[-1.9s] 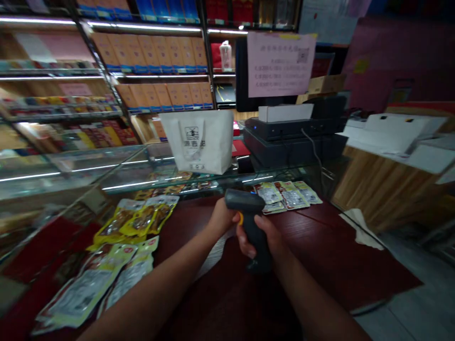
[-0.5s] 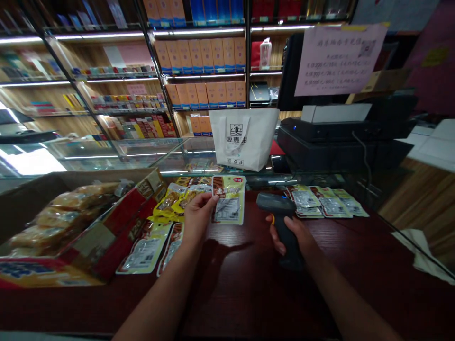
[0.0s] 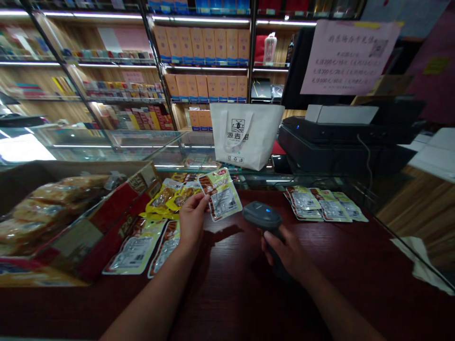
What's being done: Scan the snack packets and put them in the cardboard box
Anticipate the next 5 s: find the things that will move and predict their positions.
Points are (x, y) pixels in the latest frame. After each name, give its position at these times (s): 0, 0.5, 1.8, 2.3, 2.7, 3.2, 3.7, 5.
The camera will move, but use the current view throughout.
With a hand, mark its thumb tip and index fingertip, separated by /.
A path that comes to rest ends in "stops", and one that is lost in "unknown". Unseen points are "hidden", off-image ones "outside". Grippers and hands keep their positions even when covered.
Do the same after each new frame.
dark handheld barcode scanner: (268, 229) (266, 232) (278, 225) (285, 218) (284, 221) (281, 225) (279, 226) (267, 229)
pale green snack packet: (220, 193) (220, 195) hidden hidden (310, 200) stops
pale green snack packet: (165, 248) (165, 248) (165, 248) (165, 248) (165, 248) (165, 248) (195, 249) (225, 185)
right hand: (263, 232)/(261, 236) (261, 235)/(262, 245) (281, 227)/(265, 226) (289, 222)/(271, 220) (284, 222)/(274, 226) (278, 227)/(268, 228) (277, 227)/(265, 225) (262, 235)/(263, 243)

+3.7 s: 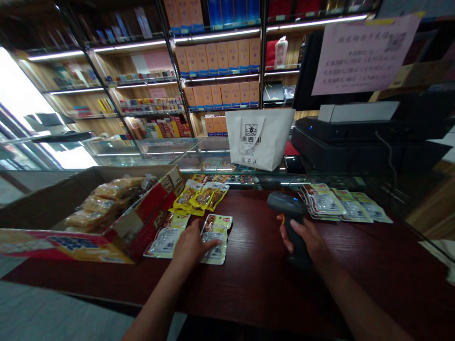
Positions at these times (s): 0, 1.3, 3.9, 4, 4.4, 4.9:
dark handheld barcode scanner: (291, 219) (280, 222) (312, 206) (310, 208) (305, 216) (302, 217)
pale green snack packet: (215, 238) (241, 183) (325, 197) stops
pale green snack packet: (166, 237) (166, 237) (166, 237) (166, 237) (176, 228) (187, 263)
left hand: (217, 240)/(204, 225) (230, 186)/(229, 190) unknown
right hand: (289, 219)/(278, 218) (275, 227)/(276, 235) (309, 210)/(299, 210) (307, 212)/(298, 214) (301, 216)/(290, 213) (297, 218)/(288, 215)

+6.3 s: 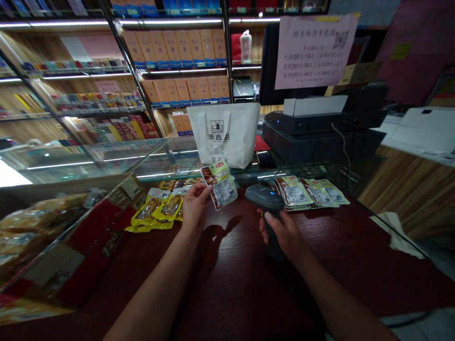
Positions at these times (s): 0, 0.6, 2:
dark handheld barcode scanner: (269, 210) (261, 217) (319, 225)
pale green snack packet: (220, 184) (215, 184) (327, 182)
left hand: (214, 186)/(207, 187) (208, 187)/(201, 188) (303, 168)/(300, 170)
right hand: (263, 212)/(258, 214) (256, 222)/(260, 231) (321, 232)/(302, 246)

